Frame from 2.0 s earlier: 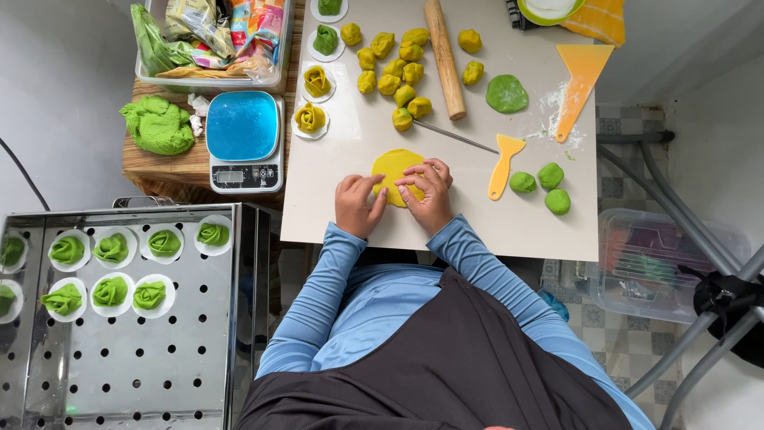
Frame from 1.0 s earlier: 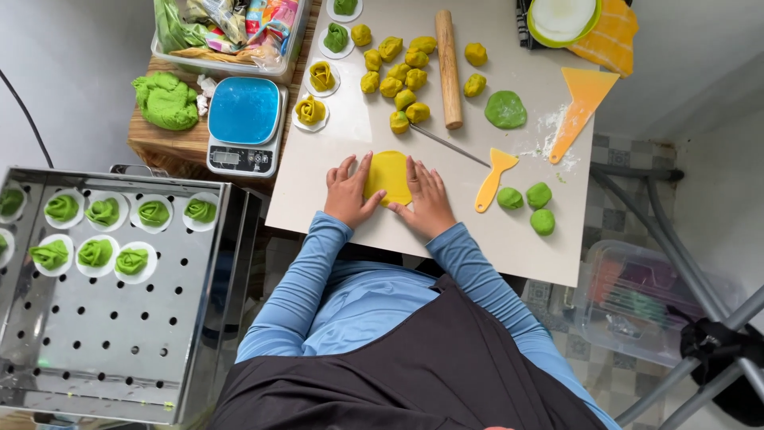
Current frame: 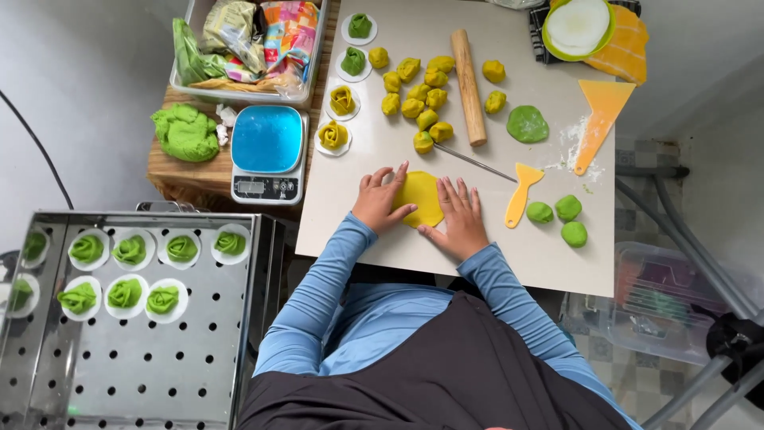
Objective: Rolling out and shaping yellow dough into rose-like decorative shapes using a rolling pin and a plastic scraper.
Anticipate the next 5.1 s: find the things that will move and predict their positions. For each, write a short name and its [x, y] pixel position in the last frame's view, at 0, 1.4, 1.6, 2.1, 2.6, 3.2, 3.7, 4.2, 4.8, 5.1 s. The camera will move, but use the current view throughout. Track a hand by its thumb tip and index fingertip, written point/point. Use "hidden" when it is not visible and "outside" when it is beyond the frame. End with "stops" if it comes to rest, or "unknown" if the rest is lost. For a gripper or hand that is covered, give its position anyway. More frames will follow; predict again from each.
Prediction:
small orange plastic scraper: [522, 191] [509, 201] [501, 229] [502, 221] [512, 243] [480, 218] [496, 197] [449, 200] [444, 200] [433, 196]
thin metal stick: [475, 162] [475, 162] [465, 176] stops
left hand: [415, 205]/[406, 163] [392, 180]/[392, 163] [390, 179]/[393, 166] [390, 179]/[392, 169] [389, 179]/[391, 170] [399, 120]/[417, 123] [388, 120]/[401, 114] stops
right hand: [417, 228]/[438, 180] [476, 251]/[486, 229] [480, 253]/[489, 236] [499, 249]/[517, 225] [509, 238]/[517, 242] [472, 215]/[478, 214] [483, 195]/[491, 202] [438, 205]/[445, 200] [425, 194]/[436, 184] [435, 180]/[422, 192]

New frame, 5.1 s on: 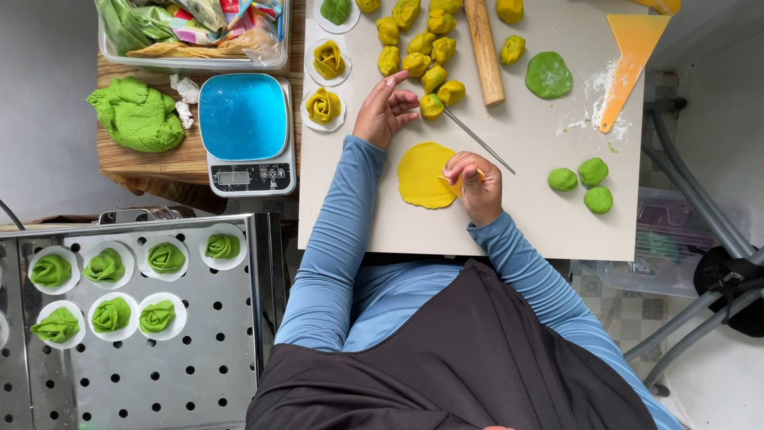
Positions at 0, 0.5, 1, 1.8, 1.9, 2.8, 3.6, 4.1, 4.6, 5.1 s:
small orange plastic scraper: [456, 177] [453, 177] [448, 183] [458, 195] [473, 204] [494, 196] [454, 162] [444, 159] [451, 156] [461, 156]
right hand: [470, 168]/[450, 179] [491, 171]/[451, 189] [458, 172]/[448, 197] [493, 182]/[477, 211] [504, 181]/[485, 209] [513, 200]/[494, 195] [478, 162]/[451, 169] [466, 148]/[446, 166] [464, 152]/[446, 164] [477, 154]/[455, 164]

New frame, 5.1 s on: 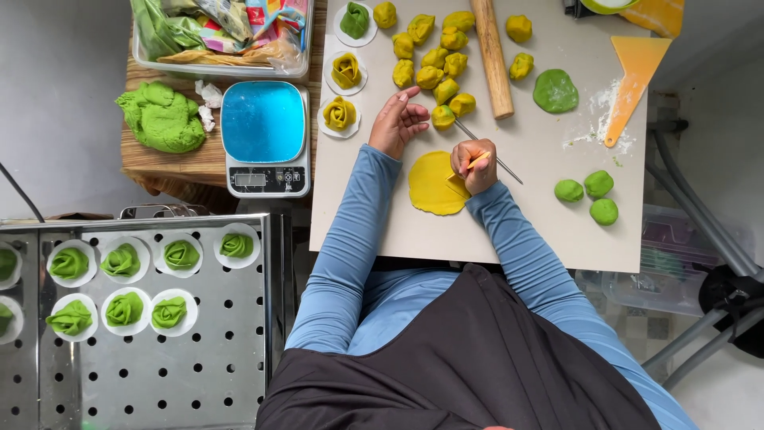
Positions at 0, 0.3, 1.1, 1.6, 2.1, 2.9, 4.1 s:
small orange plastic scraper: [472, 165] [471, 166] [476, 158] [502, 142] [477, 143] [449, 163] [441, 134]
right hand: [488, 162]/[466, 173] [459, 165]/[467, 172] [454, 142]/[472, 166] [496, 132]/[495, 144] [479, 150]/[472, 144] [443, 158]/[437, 159] [431, 132]/[429, 133]

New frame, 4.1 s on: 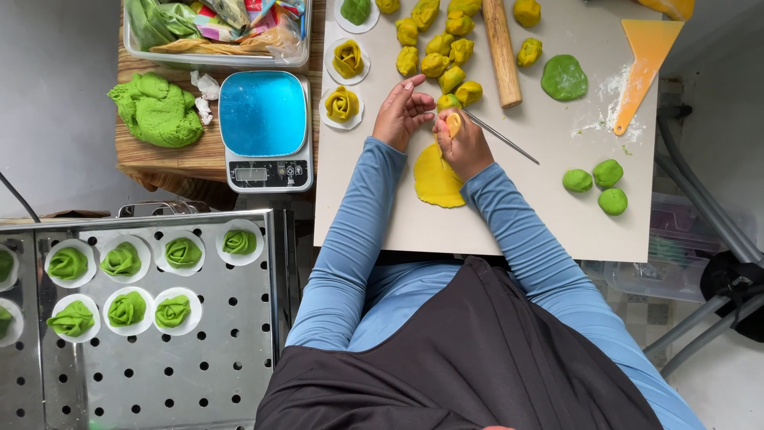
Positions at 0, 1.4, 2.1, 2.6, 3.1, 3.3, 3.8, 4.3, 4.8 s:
small orange plastic scraper: [452, 125] [463, 189] [455, 189] [448, 217] [475, 210] [466, 175] [452, 164] [449, 165] [433, 179]
right hand: [442, 124]/[440, 124] [452, 183]/[468, 177] [443, 184]/[449, 181] [435, 212]/[442, 211] [459, 233]/[459, 210] [458, 174]/[454, 173] [446, 165]/[441, 164] [445, 165]/[439, 165] [428, 178]/[427, 179]

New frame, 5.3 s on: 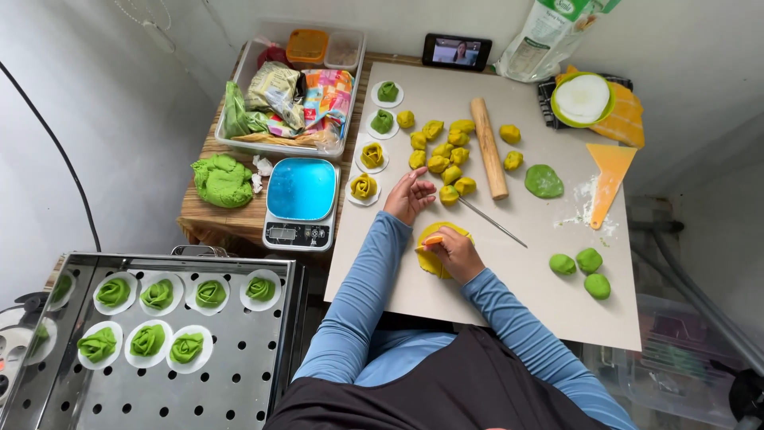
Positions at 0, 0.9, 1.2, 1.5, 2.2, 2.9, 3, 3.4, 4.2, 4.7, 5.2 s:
small orange plastic scraper: [429, 244] [415, 256] [424, 267] [490, 254] [469, 251] [462, 257] [460, 257] [457, 254] [477, 242] [460, 234] [459, 234]
right hand: [424, 245]/[426, 243] [407, 253]/[404, 251] [410, 263]/[409, 255] [477, 255]/[477, 255] [457, 255]/[459, 250] [448, 263]/[453, 252] [446, 263]/[450, 251] [444, 261]/[450, 250] [462, 242]/[475, 240] [447, 233]/[460, 229] [446, 234]/[458, 230]

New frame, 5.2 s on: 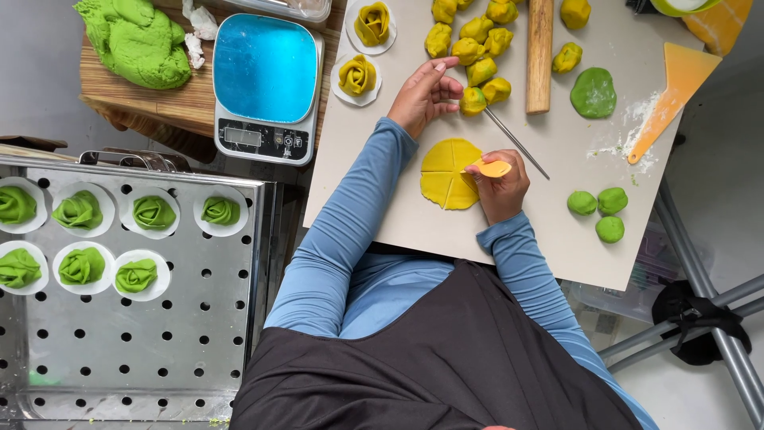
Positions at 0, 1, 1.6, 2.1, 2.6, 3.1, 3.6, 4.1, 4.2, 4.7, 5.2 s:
small orange plastic scraper: [486, 168] [500, 162] [483, 154] [478, 161] [485, 155] [514, 151] [510, 141] [513, 141] [514, 142] [517, 147] [516, 152]
thin metal stick: [517, 143] [517, 143] [517, 143] [517, 143] [517, 143] [517, 143] [516, 129] stops
left hand: [443, 66]/[457, 61] [442, 66]/[456, 61] [442, 64]/[456, 60] [442, 64]/[456, 60] [443, 65]/[457, 59] [444, 62]/[457, 59] [460, 86]/[466, 65] [465, 106]/[466, 84] [463, 116]/[463, 93] [448, 167]/[449, 151] [447, 166]/[445, 154]
right hand: [469, 167]/[485, 161] [480, 157]/[493, 155] [462, 156]/[466, 145] [457, 165]/[463, 152] [463, 152]/[476, 148] [508, 161]/[527, 140] [518, 157]/[519, 143] [518, 159]/[517, 153] [519, 160]/[517, 153] [521, 168]/[516, 164] [522, 174]/[516, 170]

